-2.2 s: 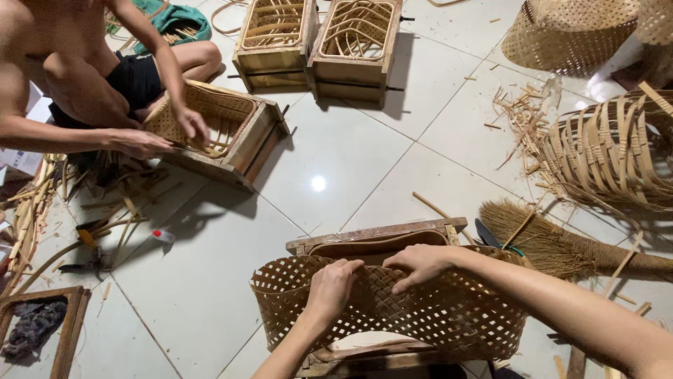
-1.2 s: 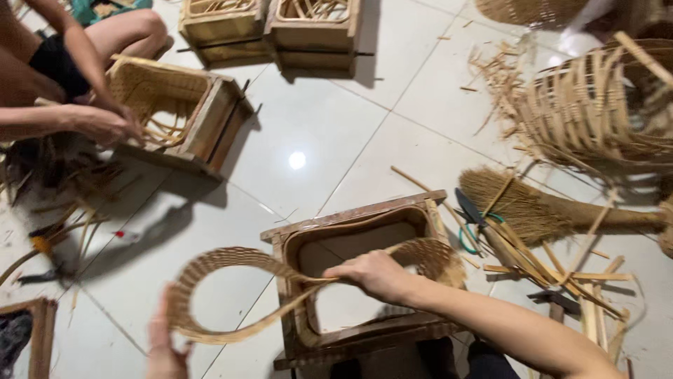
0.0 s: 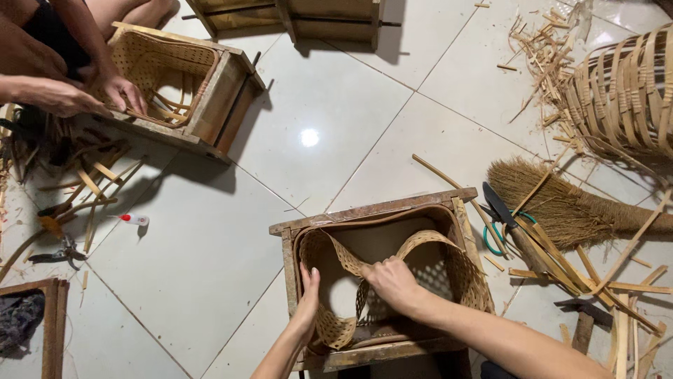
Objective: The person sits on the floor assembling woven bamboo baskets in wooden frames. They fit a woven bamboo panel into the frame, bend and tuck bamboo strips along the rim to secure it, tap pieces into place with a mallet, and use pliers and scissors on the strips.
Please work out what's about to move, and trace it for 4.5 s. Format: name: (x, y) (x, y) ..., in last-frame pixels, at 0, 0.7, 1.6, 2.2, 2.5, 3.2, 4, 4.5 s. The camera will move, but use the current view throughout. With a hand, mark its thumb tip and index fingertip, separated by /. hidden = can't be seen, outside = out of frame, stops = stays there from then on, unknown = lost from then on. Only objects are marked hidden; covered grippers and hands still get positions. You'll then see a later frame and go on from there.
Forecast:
left hand: (316, 269)/(299, 265) (359, 304)/(339, 260) (365, 290)/(367, 284) (399, 323)/(395, 304) (365, 288)/(369, 277) (305, 251)/(298, 225) (385, 361)/(385, 342) (380, 345)/(383, 322)
right hand: (379, 274)/(372, 267) (377, 276)/(371, 267) (463, 304)/(462, 272) (462, 282)/(460, 259) (434, 287)/(447, 265) (367, 264)/(370, 251) (396, 354)/(392, 337) (398, 348)/(400, 336)

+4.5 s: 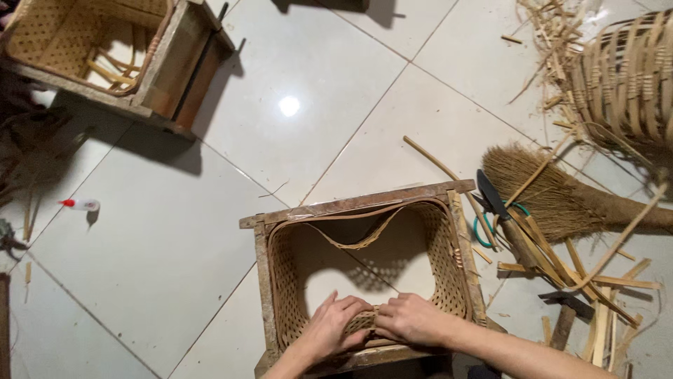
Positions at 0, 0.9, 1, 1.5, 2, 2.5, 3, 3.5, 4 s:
woven bamboo panel loop: (365, 274) (364, 287) (363, 289) (366, 287) (366, 286) (366, 283) (367, 289) (367, 296) (363, 296)
left hand: (363, 331)/(366, 307) (382, 284)/(373, 237) (375, 255)/(362, 201) (369, 237)/(358, 190) (368, 235)/(356, 197) (366, 230)/(356, 197) (360, 214)/(356, 199) (359, 215)/(354, 200) (374, 253)/(365, 215)
right hand: (381, 335)/(383, 321) (444, 356)/(434, 318) (404, 331)/(393, 296) (350, 253)/(340, 249) (325, 375)/(329, 359) (374, 217)/(368, 209) (360, 236)/(358, 231) (337, 237)/(333, 229) (339, 272)/(331, 268)

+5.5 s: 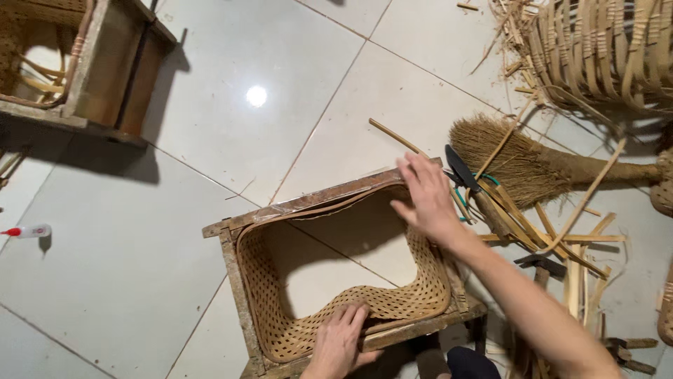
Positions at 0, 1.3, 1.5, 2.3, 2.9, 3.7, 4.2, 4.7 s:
left hand: (377, 361)/(362, 308) (305, 266)/(302, 252) (362, 319)/(365, 305) (370, 318)/(380, 306) (370, 357)/(371, 320) (341, 228)/(324, 192) (339, 217)/(322, 191) (339, 216)/(321, 190)
right hand: (391, 207)/(391, 171) (370, 240)/(361, 225) (392, 275)/(382, 263) (447, 310)/(453, 293) (346, 308)/(340, 310) (322, 242)/(321, 238) (331, 244)/(332, 239) (347, 208)/(347, 201)

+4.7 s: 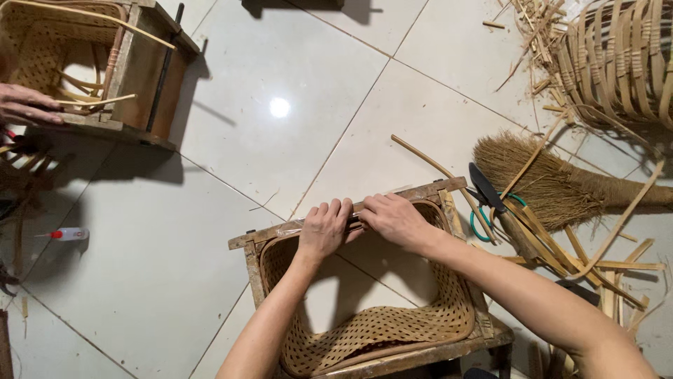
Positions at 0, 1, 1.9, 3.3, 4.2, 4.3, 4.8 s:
woven bamboo panel loop: (366, 300) (380, 313) (371, 300) stops
bent bamboo strip hoop: (623, 221) (623, 221) (641, 234) (447, 319) (435, 319) (433, 321) (423, 301)
left hand: (360, 230)/(344, 203) (349, 232)/(333, 212) (371, 310)/(377, 293) (379, 315)/(391, 309) (370, 315)/(371, 308) (367, 316)/(367, 310) (366, 311)/(370, 304)
right hand: (369, 223)/(369, 216) (348, 266)/(351, 261) (510, 238)/(514, 234) (386, 218)/(386, 211) (382, 208)/(384, 198) (398, 201)/(403, 190) (426, 230)/(426, 223)

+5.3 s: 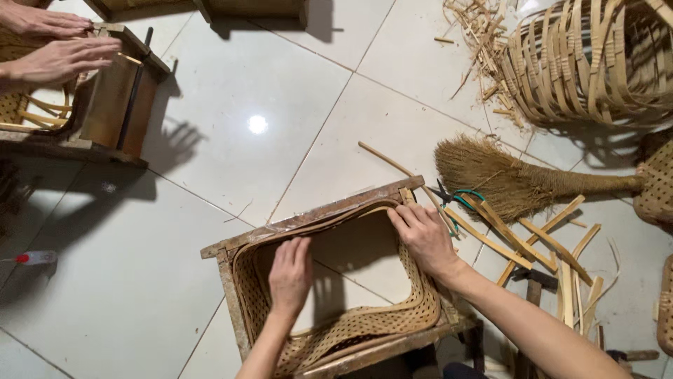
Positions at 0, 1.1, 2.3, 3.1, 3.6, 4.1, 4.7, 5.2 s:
bent bamboo strip hoop: (384, 307) (369, 309) (330, 318) (343, 330) (345, 325) stops
left hand: (310, 251)/(309, 236) (320, 244)/(317, 250) (303, 335)/(295, 324) (321, 343)/(345, 338) (308, 245)/(311, 232) (311, 232)/(310, 225) (327, 299)/(326, 285) (343, 363)/(341, 352)
right hand: (408, 227)/(392, 208) (399, 260)/(388, 235) (356, 314)/(347, 307) (359, 332)/(367, 334) (342, 235)/(336, 227) (333, 225)/(333, 219) (349, 298)/(345, 291) (358, 362)/(357, 345)

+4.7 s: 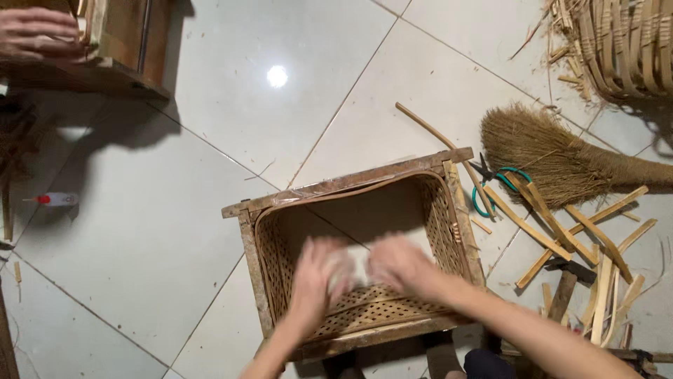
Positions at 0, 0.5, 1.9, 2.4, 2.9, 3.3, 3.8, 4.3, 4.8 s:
woven bamboo panel loop: (363, 284) (358, 286) (373, 240) stops
rectangular wooden mould frame: (360, 258) (360, 258) (360, 258) (360, 258) (360, 258) (360, 258) (360, 258) (360, 258) (358, 244)
bent bamboo strip hoop: outside outside outside outside outside outside (445, 142) (435, 136) (594, 230)
left hand: (349, 270)/(350, 256) (359, 332)/(357, 321) unknown
right hand: (372, 271)/(369, 264) (376, 335)/(375, 318) (418, 253)/(414, 250) outside outside (381, 279)/(358, 262) (390, 303)/(356, 289) (378, 310)/(342, 298) (513, 200)/(508, 178)

